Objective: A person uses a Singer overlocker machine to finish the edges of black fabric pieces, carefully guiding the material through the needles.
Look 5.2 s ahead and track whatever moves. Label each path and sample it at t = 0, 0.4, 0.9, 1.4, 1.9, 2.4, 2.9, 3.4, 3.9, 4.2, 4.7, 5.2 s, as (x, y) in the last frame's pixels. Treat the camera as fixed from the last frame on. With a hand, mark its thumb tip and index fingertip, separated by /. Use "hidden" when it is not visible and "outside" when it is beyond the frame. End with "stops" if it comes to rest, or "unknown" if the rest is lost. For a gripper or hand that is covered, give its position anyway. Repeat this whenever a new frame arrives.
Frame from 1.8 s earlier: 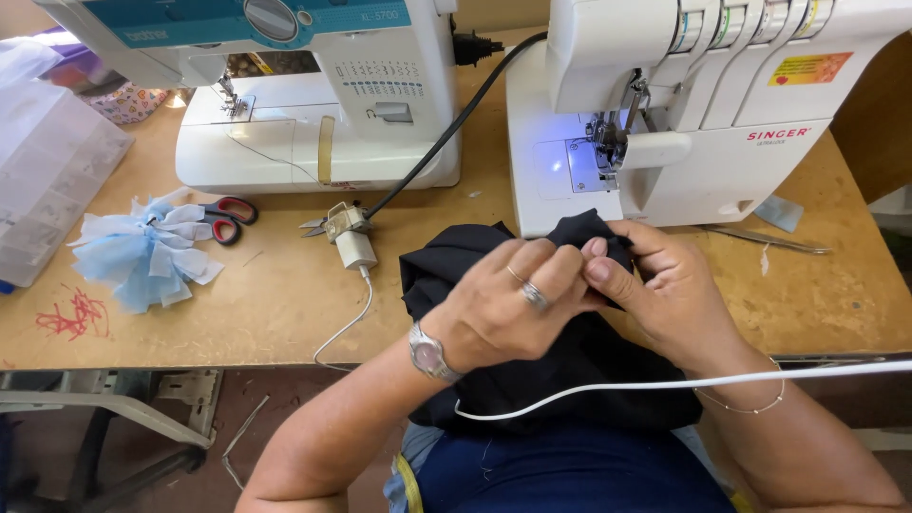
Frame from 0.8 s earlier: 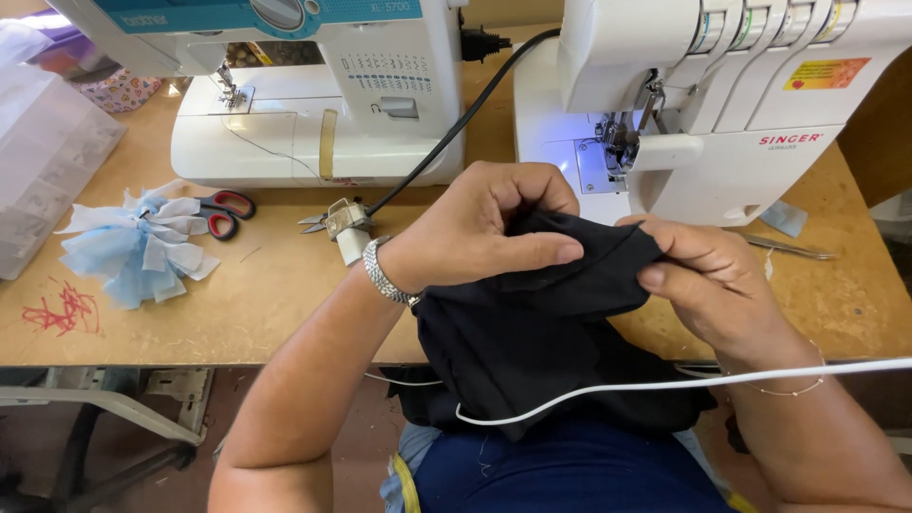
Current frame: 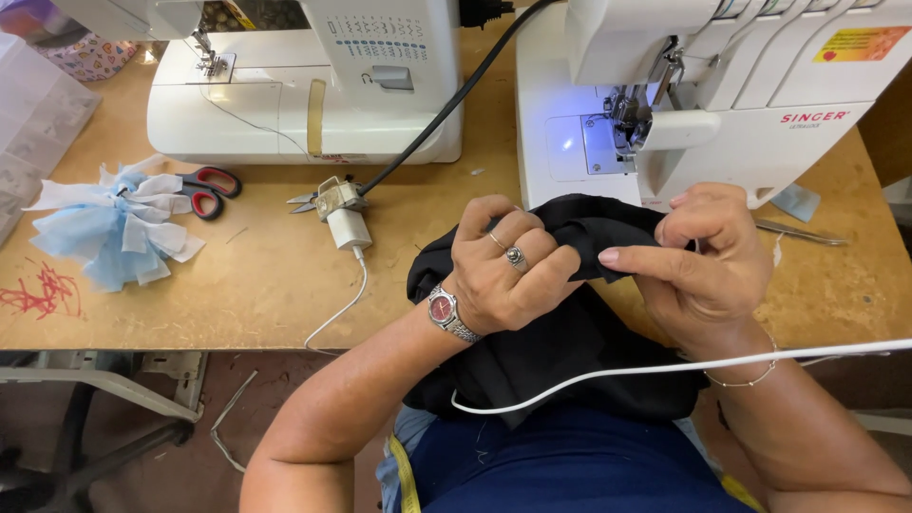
black fabric piece: (556, 328) (555, 323) (551, 329) (549, 305) (557, 307) (559, 303) (550, 295) (553, 291) (561, 281) (562, 283) (557, 282) (563, 267)
left hand: (586, 265)/(564, 255) (533, 242)/(559, 254) (600, 277)/(575, 255) (590, 160)/(573, 144) (620, 191)/(606, 178) (624, 202)/(622, 171) (607, 199)/(623, 174) (625, 191)/(601, 166) (630, 187)/(620, 137) (627, 182)/(616, 130) (624, 163)/(604, 114) (543, 219)/(556, 178)
right hand: (628, 227)/(611, 251) (618, 235)/(594, 264) (627, 284)/(632, 272) (633, 198)/(619, 194) (616, 197)/(615, 166) (631, 199)/(631, 195) (627, 147)/(677, 130) (650, 180)/(646, 167) (621, 242)/(647, 173) (620, 238)/(644, 165) (620, 231)/(645, 168) (624, 218)/(655, 184)

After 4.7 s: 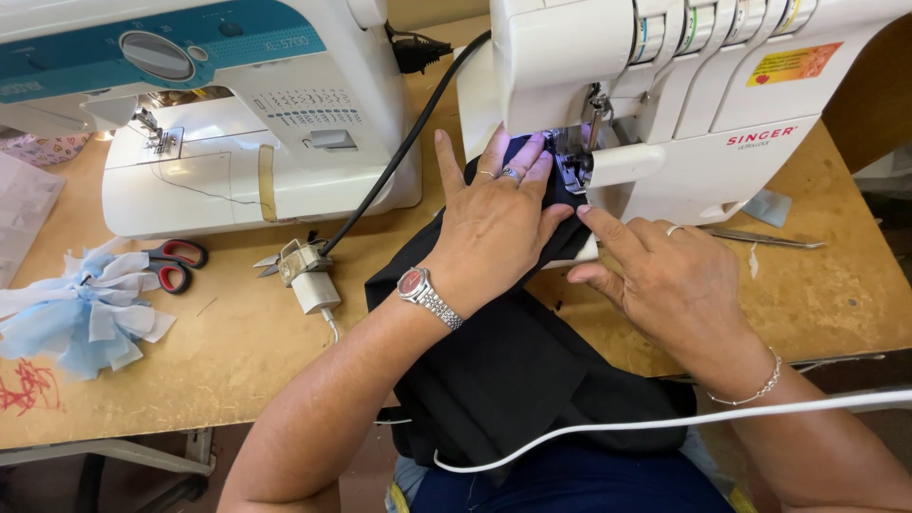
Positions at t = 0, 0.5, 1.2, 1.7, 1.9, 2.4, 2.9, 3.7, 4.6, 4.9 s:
left hand: (568, 207)/(543, 157) (494, 272)/(496, 236) (501, 171)/(482, 156) (526, 207)/(525, 199) (553, 258)/(546, 262) (577, 275)/(572, 258) (557, 265)/(571, 251) (567, 248)/(561, 206) (398, 188)/(418, 203) (422, 167)/(422, 149)
right hand: (572, 278)/(590, 210) (569, 271)/(598, 231) (549, 201)/(545, 200) (587, 216)/(584, 220) (580, 266)/(584, 263) (594, 292)/(584, 278) (597, 280)/(584, 262) (593, 227)/(578, 226) (549, 215)/(537, 209) (584, 215)/(568, 212)

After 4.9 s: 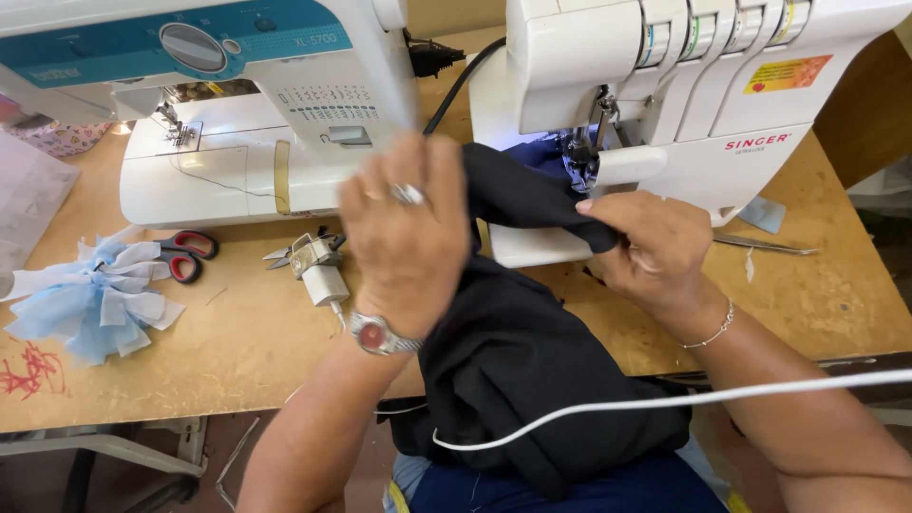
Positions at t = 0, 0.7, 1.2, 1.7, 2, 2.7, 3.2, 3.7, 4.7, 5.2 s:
left hand: (443, 158)/(443, 142) (563, 237)/(553, 244) (577, 256)/(582, 239) (579, 248)/(584, 220) (575, 234)/(579, 205) (575, 223)/(573, 225) (559, 218)/(561, 214) (580, 278)/(572, 271) (552, 241)/(546, 227) (462, 212)/(463, 173)
right hand: (591, 212)/(576, 208) (584, 244)/(572, 242) (600, 259)/(594, 258) (597, 251)/(595, 242) (603, 233)/(605, 229) (580, 203)/(589, 202) (607, 219)/(602, 225) (613, 252)/(601, 249) (603, 233)/(598, 224) (591, 214)/(585, 213)

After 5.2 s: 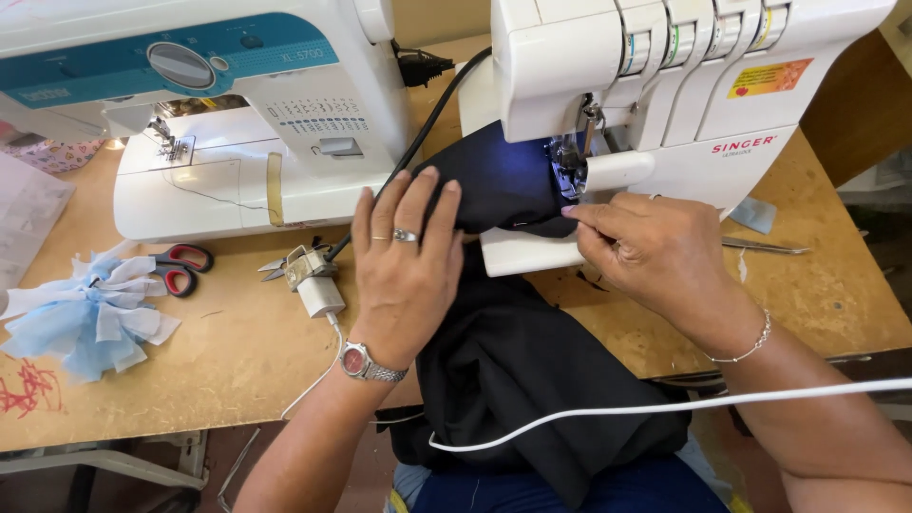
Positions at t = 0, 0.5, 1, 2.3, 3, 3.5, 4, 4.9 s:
left hand: (453, 223)/(453, 185) (435, 145)/(453, 176) (417, 141)/(436, 165) (521, 190)/(512, 194) (561, 261)/(576, 234) (568, 260)/(583, 252) (579, 277)/(583, 260) (580, 242)/(572, 218)
right hand: (582, 222)/(576, 221) (562, 208)/(566, 189) (587, 204)/(578, 173) (575, 222)/(593, 180) (578, 279)/(598, 264) (590, 253)/(584, 243) (597, 277)/(599, 275) (592, 225)/(584, 223)

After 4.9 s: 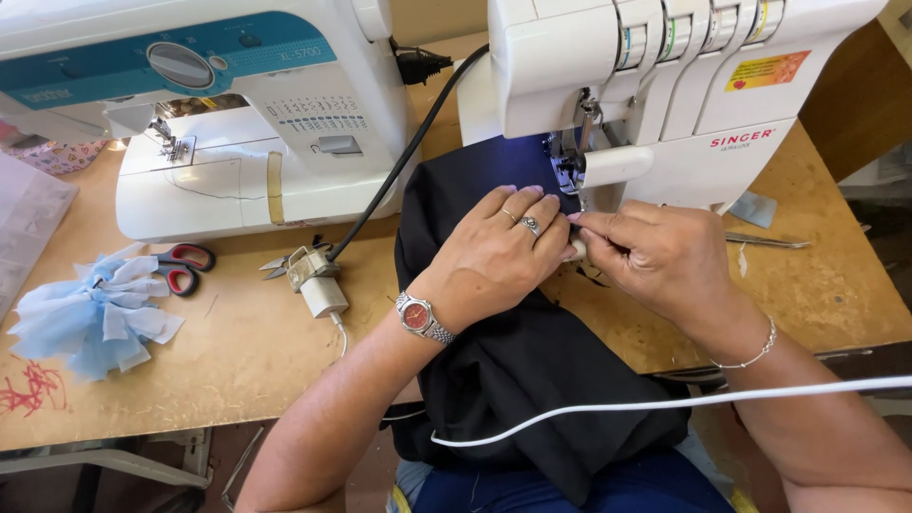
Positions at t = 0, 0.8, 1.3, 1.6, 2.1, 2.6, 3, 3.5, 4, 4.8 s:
left hand: (575, 241)/(568, 217) (494, 194)/(489, 188) (567, 237)/(571, 232) (539, 227)/(541, 243) (559, 259)/(568, 253) (582, 267)/(587, 244) (574, 269)/(582, 244) (560, 244)/(566, 224) (558, 224)/(557, 205) (553, 232)/(550, 236)
right hand: (588, 224)/(579, 222) (552, 234)/(576, 190) (587, 260)/(596, 247) (603, 290)/(584, 258) (613, 308)/(597, 268) (604, 265)/(593, 261) (608, 270)/(595, 264) (608, 248)/(590, 240) (592, 229)/(573, 218) (591, 224)/(569, 211)

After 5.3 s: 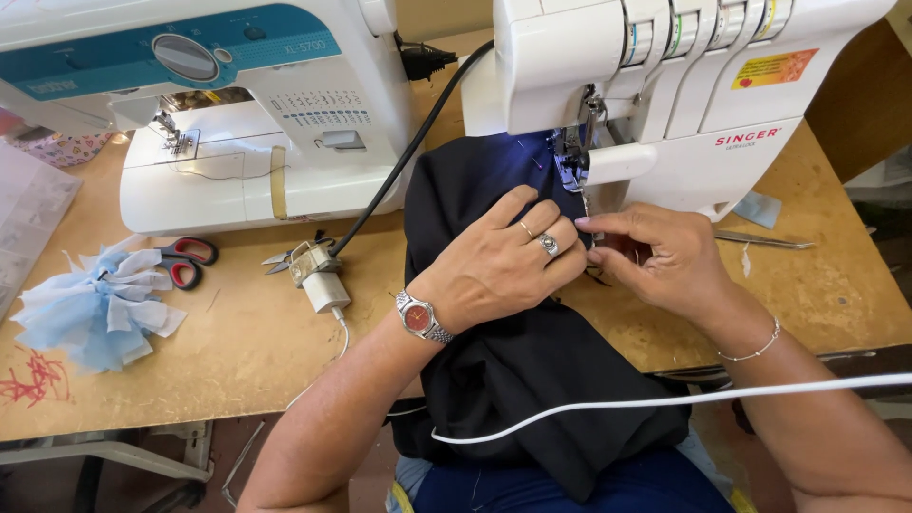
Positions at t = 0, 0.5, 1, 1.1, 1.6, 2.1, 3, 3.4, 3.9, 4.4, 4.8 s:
black fabric piece: (513, 325) (513, 323) (511, 325) (513, 326) (513, 326) (511, 327) (511, 321) (509, 316) (509, 305) (509, 303) (504, 298)
left hand: (572, 246)/(570, 248) (567, 253)/(572, 242) (566, 243)/(574, 240) (565, 244)/(575, 242) (561, 245)/(570, 244) (571, 251)/(579, 239) (583, 272)/(570, 216) (581, 268)/(565, 205) (572, 256)/(557, 182) (582, 260)/(548, 163) (591, 247)/(532, 145)
right hand: (589, 246)/(584, 222) (620, 244)/(622, 220) (613, 228)/(614, 225) (617, 227)/(616, 201) (662, 208)/(645, 203) (579, 281)/(591, 236) (569, 285)/(588, 213) (570, 295)/(588, 221) (576, 343)/(591, 326) (570, 353)/(588, 339) (572, 358)/(590, 345)

